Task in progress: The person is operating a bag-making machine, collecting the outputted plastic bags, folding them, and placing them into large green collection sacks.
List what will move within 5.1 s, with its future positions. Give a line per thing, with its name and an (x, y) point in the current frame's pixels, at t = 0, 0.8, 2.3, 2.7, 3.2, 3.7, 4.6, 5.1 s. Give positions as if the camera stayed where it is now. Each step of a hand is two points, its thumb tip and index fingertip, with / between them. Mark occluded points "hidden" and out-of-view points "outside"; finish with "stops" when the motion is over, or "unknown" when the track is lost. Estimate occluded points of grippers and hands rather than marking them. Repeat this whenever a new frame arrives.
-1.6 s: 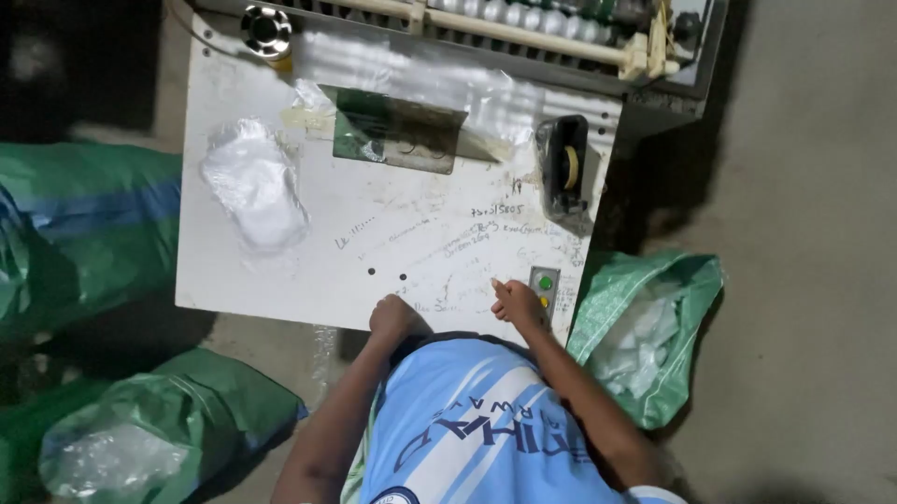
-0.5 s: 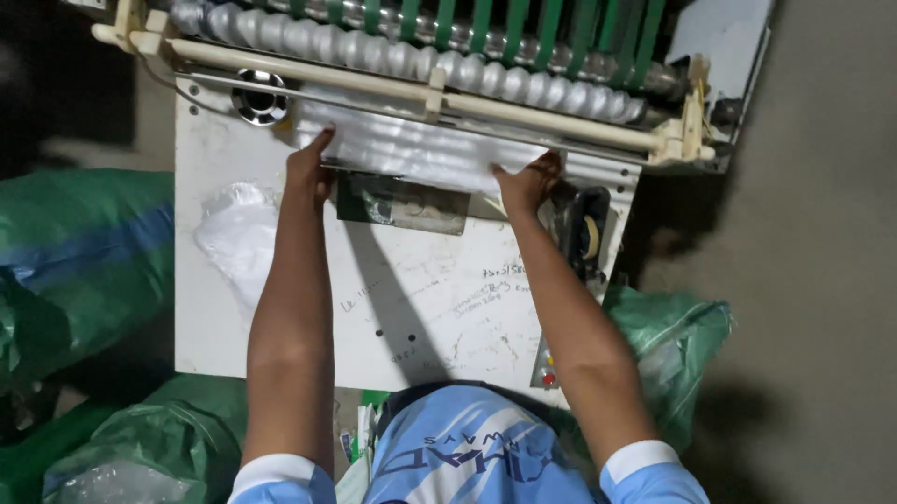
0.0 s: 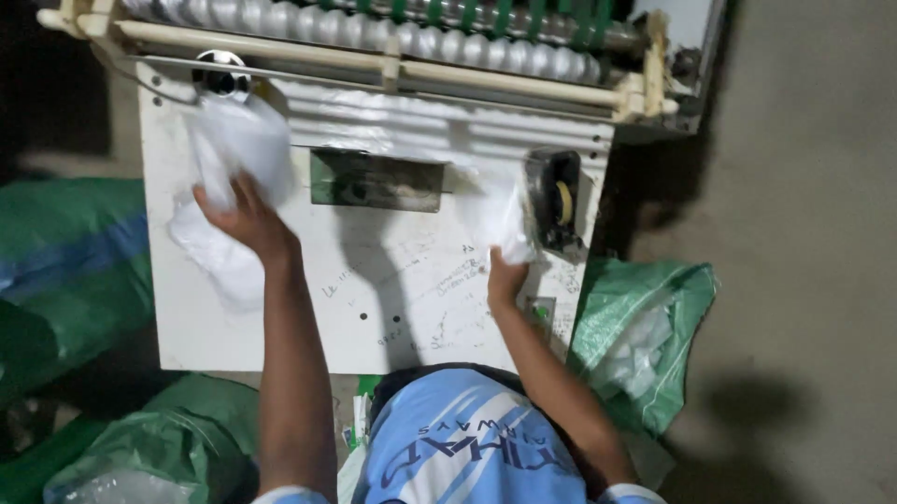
stack of clear plastic bags: (238, 147) (418, 288) stops
stack of clear plastic bags: (505, 214) (499, 276) stops
left hand: (249, 169)/(210, 186) (398, 302)/(368, 310) (415, 329)/(380, 347) (414, 329)/(381, 346) (413, 331)/(379, 348) (407, 336)/(375, 352) (401, 337)/(371, 351) (397, 339)/(369, 352)
right hand: (494, 246)/(511, 245) (693, 210)/(700, 206) (678, 67)/(708, 73) (658, 77)/(713, 67) (674, 58)/(708, 71) (690, 61)/(681, 70) (657, 70)/(704, 78) (692, 62)/(680, 72)

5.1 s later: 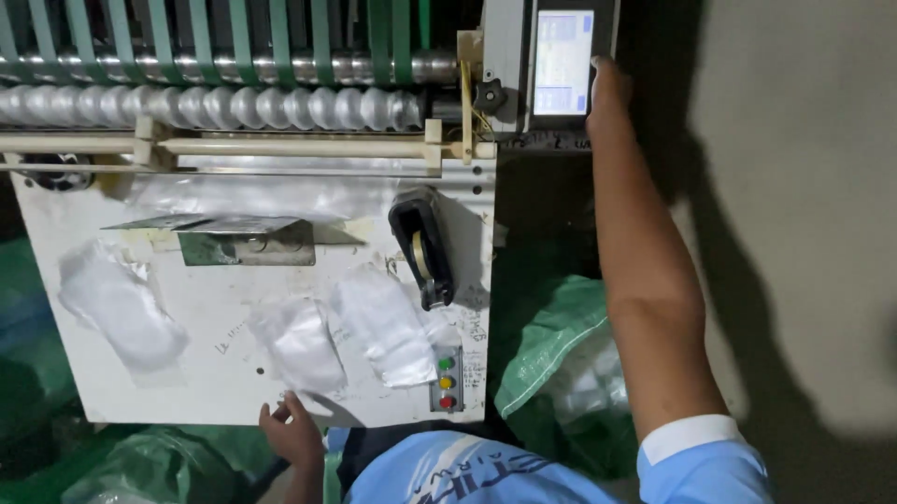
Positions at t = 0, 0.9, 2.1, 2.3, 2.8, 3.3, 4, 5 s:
stack of clear plastic bags: (299, 344) (299, 344) (297, 359) (305, 342) (284, 473) (276, 414) (291, 448) (286, 410)
single clear plastic bag: hidden hidden hidden hidden hidden hidden (140, 313) (286, 387)
left hand: (287, 395)/(264, 407) (284, 396)/(264, 406) (282, 357)/(251, 352) (315, 334)/(294, 336) (276, 494)/outside (273, 424)/(288, 399) (164, 339)/(167, 342) (266, 371)/(283, 381)
right hand: (594, 59)/(593, 70) (586, 105)/(601, 78) (331, 397)/(310, 372) (317, 411)/(317, 374) (312, 487)/(320, 464) (268, 423)/(286, 408) (269, 451)/(298, 423) (287, 411)/(298, 397)

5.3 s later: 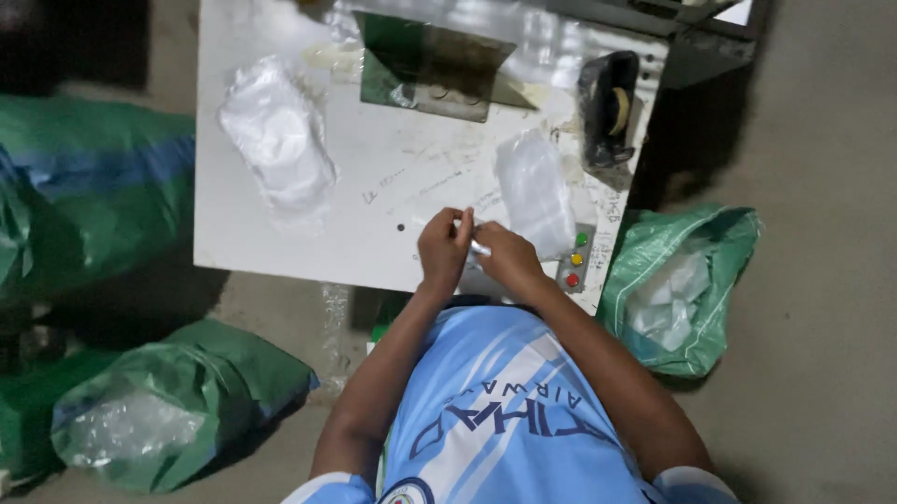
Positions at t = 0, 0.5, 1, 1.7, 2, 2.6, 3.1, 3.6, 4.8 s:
stack of clear plastic bags: (479, 246) (457, 239) (466, 243) (471, 273) (472, 279) (470, 247) (472, 233) (478, 238) hidden
single clear plastic bag: (476, 244) (457, 239) (466, 243) (471, 273) (472, 279) (470, 247) (472, 233) (478, 238) hidden
left hand: (470, 211)/(465, 221) (498, 236)/(496, 243) (459, 248)/(458, 240) (462, 263)/(460, 243) (464, 265)/(458, 259) (467, 244)/(462, 242) (473, 240)/(472, 239) (492, 258)/(494, 259) (517, 193)/(484, 170)
right hand: (474, 256)/(469, 238) (474, 244)/(473, 248) (476, 243)/(482, 236) (477, 269)/(480, 235) (482, 267)/(481, 254) (624, 150)/(624, 153) (614, 177)/(612, 186) (500, 254)/(501, 264) (559, 219)/(568, 216)

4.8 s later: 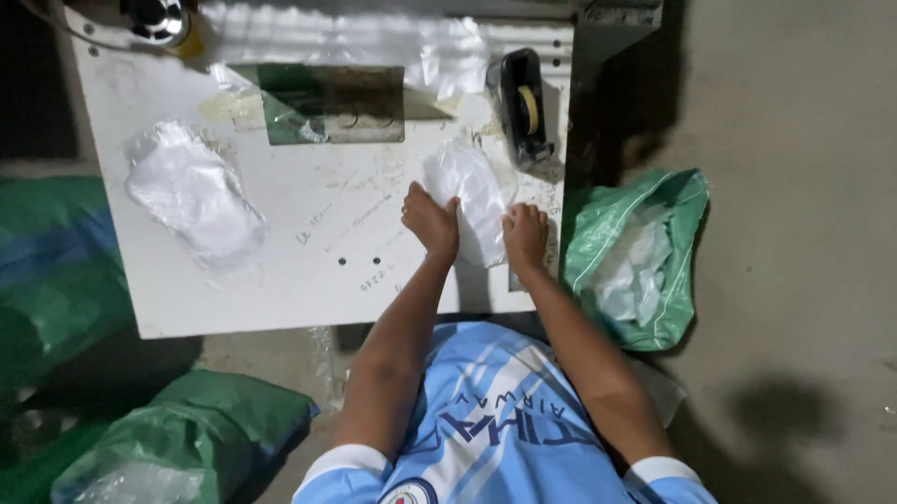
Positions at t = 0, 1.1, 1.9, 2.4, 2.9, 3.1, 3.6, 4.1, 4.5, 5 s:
stack of clear plastic bags: (469, 200) (490, 212) (476, 302) (441, 311) (428, 260) (433, 268) (438, 265) (437, 263) (433, 259) (414, 240)
single clear plastic bag: hidden hidden hidden hidden hidden (198, 186) (203, 187) (202, 194) (232, 213) (394, 237)
left hand: (454, 201)/(415, 184) (477, 212)/(453, 201) (450, 319)/(447, 303) (424, 283)/(420, 292) (324, 242)/(326, 237) (243, 251)/(225, 252) (245, 225)/(239, 229) (258, 239)/(241, 237) (268, 229)/(260, 229) (371, 224)/(386, 237)
right hand: (502, 217)/(512, 212) (516, 213)/(515, 212) (512, 329)/(495, 289) (443, 334)/(452, 309) (408, 274)/(418, 262) (415, 286)/(426, 270) (422, 275)/(430, 263) (423, 271)/(432, 262) (430, 267)/(439, 251) (414, 249)/(422, 237)

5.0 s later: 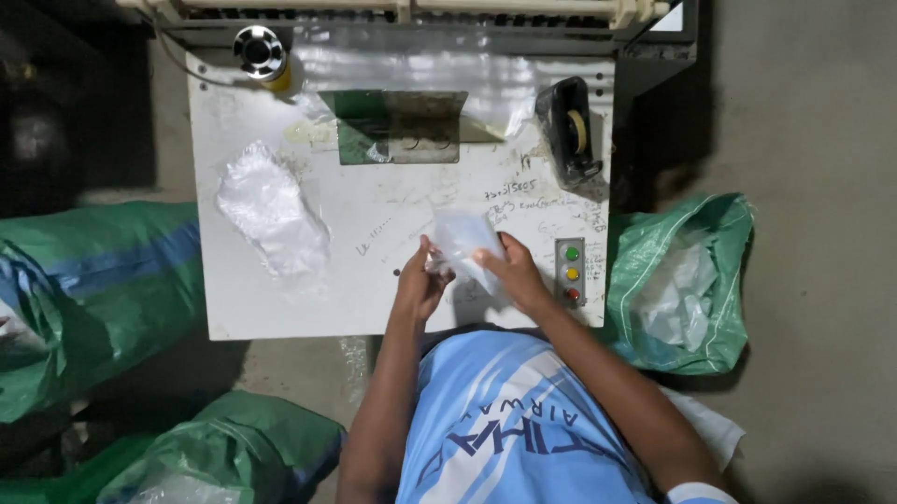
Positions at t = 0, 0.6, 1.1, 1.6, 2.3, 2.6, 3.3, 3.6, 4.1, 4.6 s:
stack of clear plastic bags: (471, 248) (491, 258) (527, 226) (556, 220) stops
stack of clear plastic bags: (357, 70) (357, 70) (357, 70) (355, 82) (263, 90) (450, 236) (433, 225) stops
stack of clear plastic bags: (484, 81) (484, 81) (484, 81) (488, 89) (508, 125) (525, 193) (517, 296) (488, 312) (469, 290) (497, 275)
single clear plastic bag: (448, 249) (492, 258) (527, 226) (556, 220) stops
left hand: (429, 235)/(441, 248) (504, 251)/(497, 256) (553, 249)/(552, 242) (300, 118)/(309, 128) (268, 104)/(243, 118) (446, 202)/(415, 198) (495, 315)/(464, 351) (468, 295)/(450, 284) (468, 272)/(449, 263) (326, 243)/(328, 248)
right hand: (474, 254)/(479, 245) (500, 244)/(512, 233) (555, 242)/(550, 230) (529, 134)/(531, 133) (531, 170)/(551, 150) (546, 209)/(581, 207) (525, 299)/(531, 270) (509, 324)/(505, 318) (466, 303)/(465, 288) (483, 278)/(494, 262)

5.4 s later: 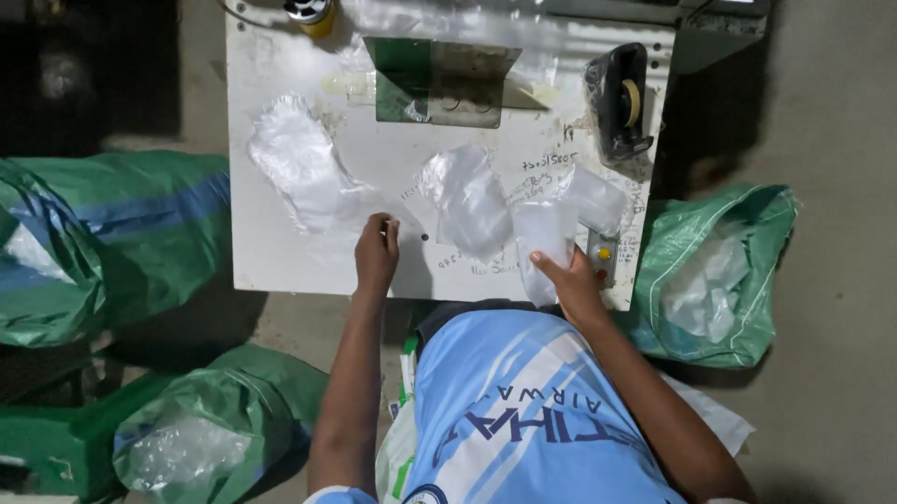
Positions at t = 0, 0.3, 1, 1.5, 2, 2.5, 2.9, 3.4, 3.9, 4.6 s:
stack of clear plastic bags: (542, 248) (493, 248) (505, 274) (508, 254) (537, 255) (535, 255) (531, 248) (525, 288) (528, 285) (536, 235)
single clear plastic bag: (357, 210) (448, 235) (503, 269) (511, 253) (540, 254) (539, 254) (535, 247) (528, 286) (531, 284) (540, 233)
left hand: (394, 221)/(389, 220) (453, 237)/(451, 233) (499, 232)/(493, 238) (568, 261)/(562, 248) (526, 285)/(530, 247) (524, 249)/(536, 225) (524, 247)/(519, 234) (520, 275)/(516, 270) (519, 272)/(515, 270) (535, 239)/(535, 231)
right hand: (530, 253)/(543, 244) (488, 260)/(492, 244) (489, 260)/(494, 238) (525, 257)/(524, 256) (539, 249)/(552, 251) (531, 268)/(544, 236) (524, 301)/(528, 279) (531, 283)/(535, 273) (536, 274)/(537, 257) (640, 168)/(649, 186)

